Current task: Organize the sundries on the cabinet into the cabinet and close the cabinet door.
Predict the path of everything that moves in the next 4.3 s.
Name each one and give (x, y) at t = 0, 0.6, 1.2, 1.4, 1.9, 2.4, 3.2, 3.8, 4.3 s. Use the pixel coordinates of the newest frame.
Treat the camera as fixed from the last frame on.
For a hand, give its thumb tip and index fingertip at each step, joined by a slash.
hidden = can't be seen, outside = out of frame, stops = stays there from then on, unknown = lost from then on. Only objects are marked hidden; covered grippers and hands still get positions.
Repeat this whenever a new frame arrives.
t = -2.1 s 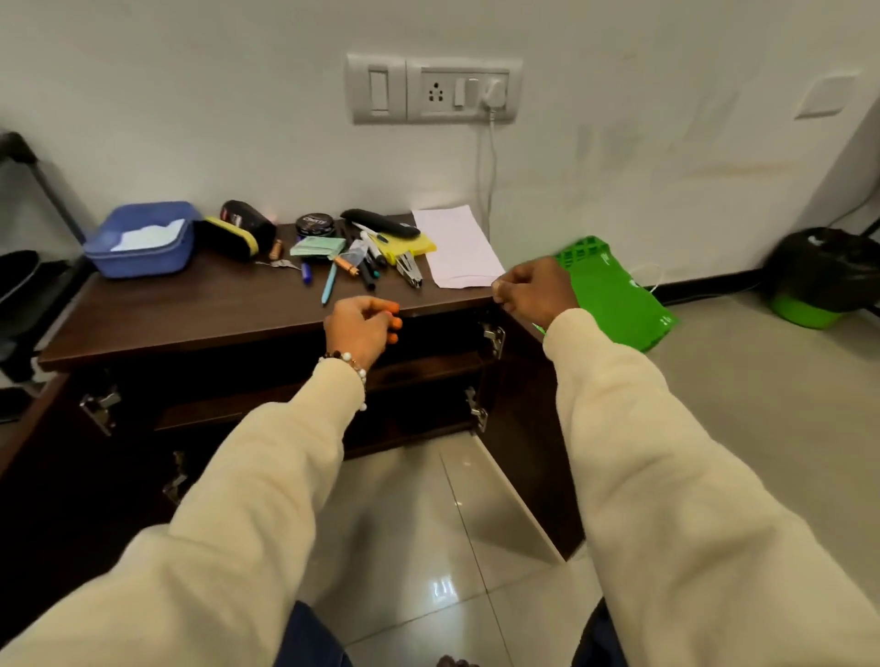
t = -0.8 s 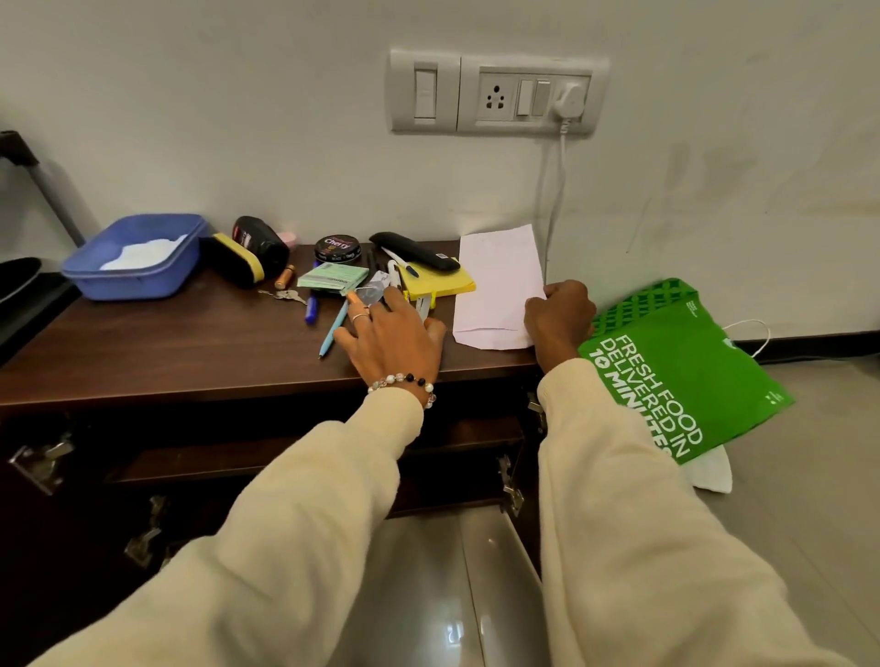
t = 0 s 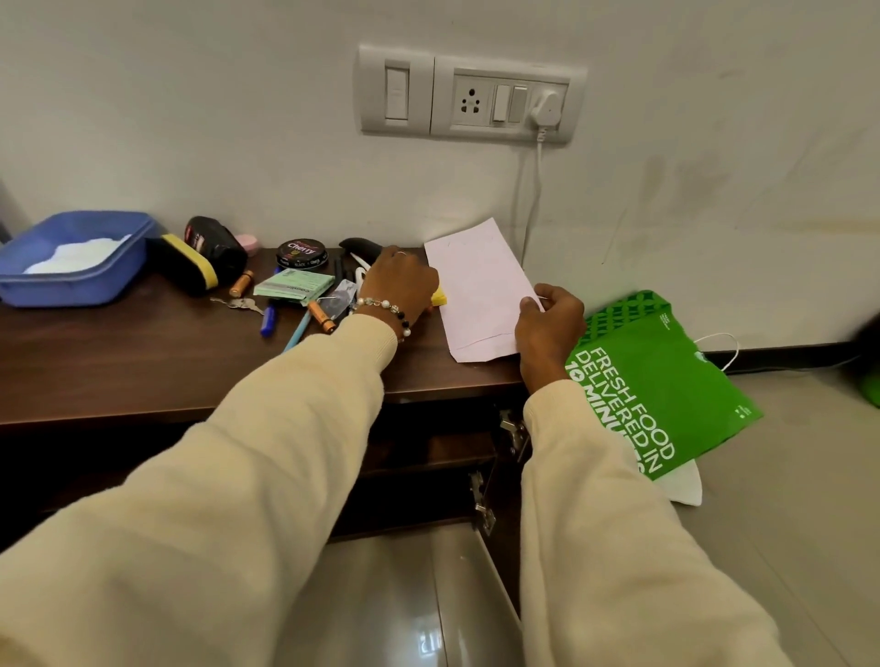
white paper envelope: (483, 290) (495, 292) (512, 294) (510, 346) (493, 632) (426, 513) (423, 409) (418, 407) (421, 438)
yellow sticky note pad: (437, 297) (447, 244) (383, 261) (342, 348) (325, 564) (314, 494) (356, 399) (353, 405) (347, 419)
left hand: (417, 287)/(407, 284) (444, 268)/(421, 277) (351, 241)/(349, 241) (315, 315)/(317, 305) (318, 580)/(312, 579) (305, 557)/(312, 551) (367, 427)/(375, 406) (376, 452)/(373, 418) (272, 379)/(271, 378)
right hand: (528, 300)/(536, 289) (520, 302)/(528, 301) (541, 319)/(544, 312) (557, 383)/(540, 369) outside/(525, 625) (462, 560)/(462, 517) (460, 414)/(464, 404) (428, 439)/(422, 430) (399, 363)/(397, 388)

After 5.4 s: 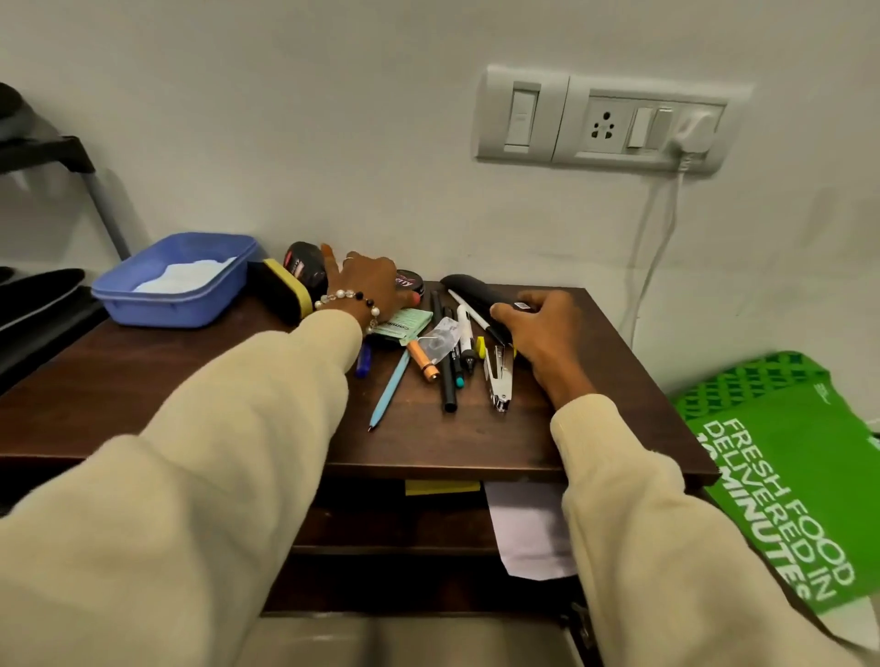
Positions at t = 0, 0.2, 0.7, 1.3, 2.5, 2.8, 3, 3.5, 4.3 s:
round black shoe polish tin: (407, 282) (408, 282) (404, 231) (249, 529) (302, 483) (310, 478) (304, 483) stops
long black case: (481, 296) (494, 290) (528, 271) (461, 443) (378, 464) (374, 466) (371, 473) (356, 490) (356, 490)
yellow and black shoe shine sponge: (280, 289) (280, 289) (280, 289) (280, 289) (280, 289) (280, 289) (280, 289) (280, 289) (300, 283)
left hand: (419, 293)/(382, 285) (425, 291)/(382, 279) (424, 246)/(395, 221) (333, 536)/(286, 414) (329, 489)/(299, 457) (328, 483)/(304, 445) (320, 489)/(299, 443) (192, 453)/(201, 457) (313, 281)/(278, 281)
right hand: (490, 304)/(508, 301) (505, 294)/(510, 296) (544, 294)/(564, 290) (541, 489)/(542, 517) (343, 495)/(368, 485) (338, 496)/(370, 478) (340, 509)/(371, 492) (344, 412)/(341, 402) (282, 266)/(322, 269)

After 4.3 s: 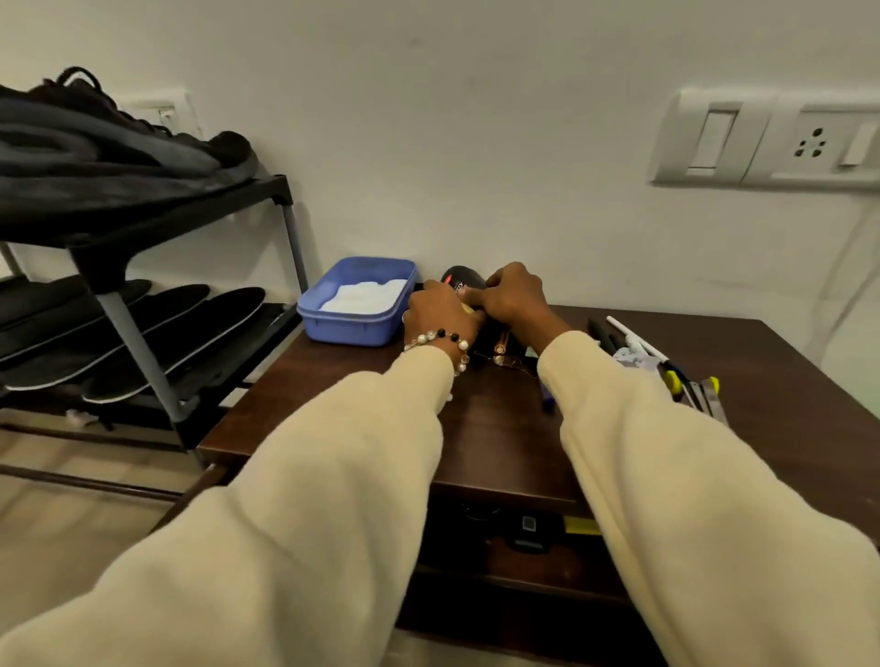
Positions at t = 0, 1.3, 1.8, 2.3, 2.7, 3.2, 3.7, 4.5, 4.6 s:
yellow and black shoe shine sponge: (465, 308) (320, 605) (379, 483) (386, 472) (395, 476) (393, 486) stops
black Cherry shoe shine pack: (465, 283) (413, 611) (430, 485) (427, 483) (433, 478) (432, 486) stops
light blue pen: (585, 415) (585, 415) (585, 415) (585, 415) (585, 415) (585, 415) (585, 415) (599, 384) (602, 389)
long black pen: (639, 409) (639, 409) (639, 409) (639, 409) (639, 409) (639, 409) (639, 409) (684, 364) (701, 359)
left hand: (482, 306)/(445, 305) outside/(312, 640) (369, 493)/(370, 507) (397, 507)/(378, 493) (397, 508)/(382, 487) (402, 533)/(404, 529) (617, 415)/(579, 419) (583, 401)/(561, 422) (586, 402)/(565, 423)
right hand: (452, 291)/(483, 295) (424, 655)/(419, 616) (415, 492)/(434, 485) (414, 503)/(431, 466) (419, 507)/(439, 457) (473, 551)/(466, 556) (664, 423)/(672, 436) (706, 413)/(708, 455) (724, 413)/(717, 460)

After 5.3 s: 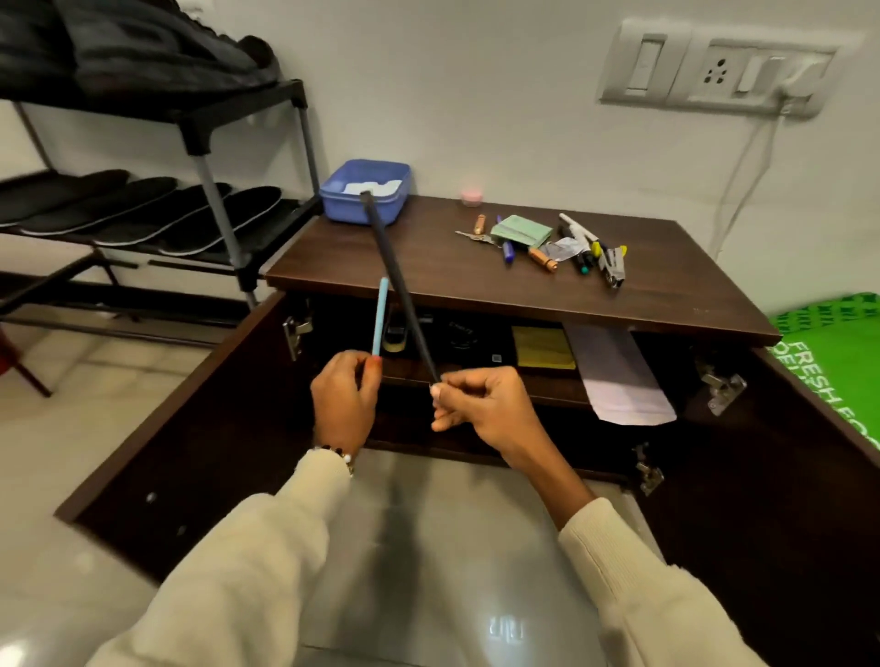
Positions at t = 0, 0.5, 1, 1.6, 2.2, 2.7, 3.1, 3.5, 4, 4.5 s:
light blue pen: (380, 316) (339, 351) (344, 348) stops
long black pen: (400, 286) (371, 377) (350, 344) (356, 346) stops
silver and yellow stapler: (610, 264) (610, 264) (610, 264) (610, 264) (610, 264) (613, 259) (645, 232) (644, 233) (693, 228) (715, 243)
white marker: (580, 239) (580, 239) (580, 239) (580, 239) (580, 239) (580, 239) (580, 239) (595, 232) (617, 221) (632, 251)
left hand: (374, 354)/(377, 364) (337, 376)/(333, 384) (335, 355)/(335, 357) (355, 335)/(355, 348) (546, 260)/(547, 261) (567, 246)/(556, 239) (617, 254)/(585, 255) (600, 247)/(576, 245) (604, 244)/(584, 261) (604, 289)/(596, 305)
right hand: (434, 388)/(434, 387) (393, 427)/(396, 439) (364, 360)/(370, 366) (427, 350)/(418, 373) (630, 259)/(633, 274) (606, 263)/(629, 278) (655, 240)/(652, 260) (655, 242)/(652, 263) (690, 244)/(684, 250) (691, 268)/(700, 258)

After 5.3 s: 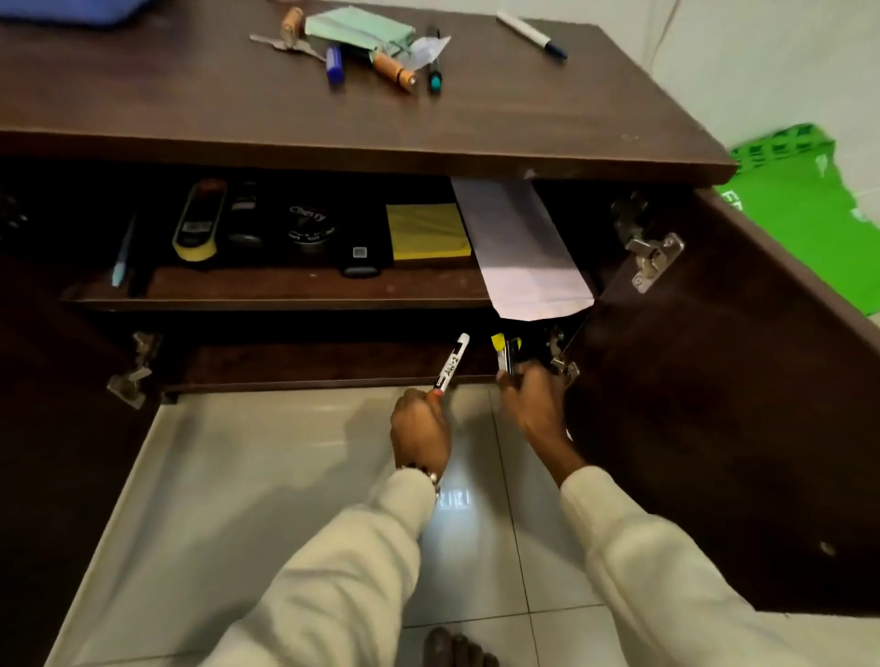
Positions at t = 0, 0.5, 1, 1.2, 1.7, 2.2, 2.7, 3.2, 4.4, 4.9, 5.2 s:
white marker: (451, 363) (461, 332) (481, 333) (486, 330) stops
black marker with teal end: (435, 63) (435, 63) (435, 63) (435, 63) (435, 63) (435, 29) outside (484, 10) (398, 390) (428, 338) (442, 329)
white pen with dark cap: (531, 34) (531, 34) (531, 34) (531, 34) (531, 34) (531, 34) (539, 14) (541, 3) (444, 390) (467, 333) (476, 329)
left hand: (429, 387)/(424, 402) (462, 349)/(455, 357) (473, 349)/(469, 350) (468, 345)/(484, 341) (534, 128)/(522, 185) outside/(431, 1) (435, 5)/(415, 21) (442, 36)/(427, 44) (386, 423)/(381, 427) (437, 345)/(418, 360) (455, 351)/(432, 349)
right hand: (504, 373)/(514, 375) (511, 338)/(508, 339) (519, 346)/(520, 343) (504, 368)/(514, 375) (573, 220)/(580, 252) (560, 48)/(588, 40) (561, 26)/(562, 37) (569, 46)/(579, 45) (455, 435)/(457, 441) (457, 352)/(468, 347) (478, 335)/(482, 331)

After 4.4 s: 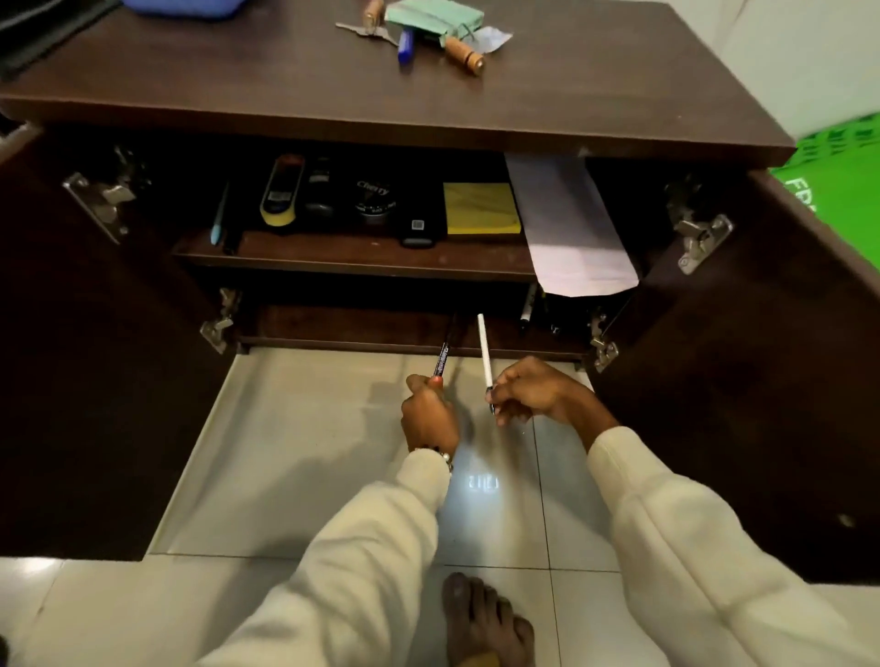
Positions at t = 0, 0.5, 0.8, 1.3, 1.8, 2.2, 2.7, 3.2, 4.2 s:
black marker with teal end: (444, 352) (473, 311) (487, 303) (495, 306) (495, 306) (495, 306) (495, 306) (495, 306) hidden
white pen with dark cap: (485, 358) (510, 309) (519, 306) (519, 303) hidden hidden hidden hidden hidden
copper-orange battery: (374, 11) (374, 11) (374, 11) (374, 11) (374, 11) (374, 11) (374, 11) outside (440, 286)
copper-orange battery: (463, 54) (463, 54) (463, 54) (463, 54) (463, 54) (463, 54) (454, 43) outside (483, 277)
left hand: (430, 383)/(425, 388) (481, 319)/(462, 333) (498, 326)/(475, 323) (494, 335)/(481, 323) (477, 252)/(476, 272) (381, 6)/(383, 23) outside outside/(352, 15) (438, 294)/(431, 298)
right hand: (492, 401)/(494, 405) (500, 328)/(511, 324) (520, 313)/(525, 310) (530, 341)/(530, 340) (513, 272)/(511, 282) (536, 35)/(531, 47) (458, 24)/(479, 55) outside/(512, 2) (475, 291)/(476, 286)

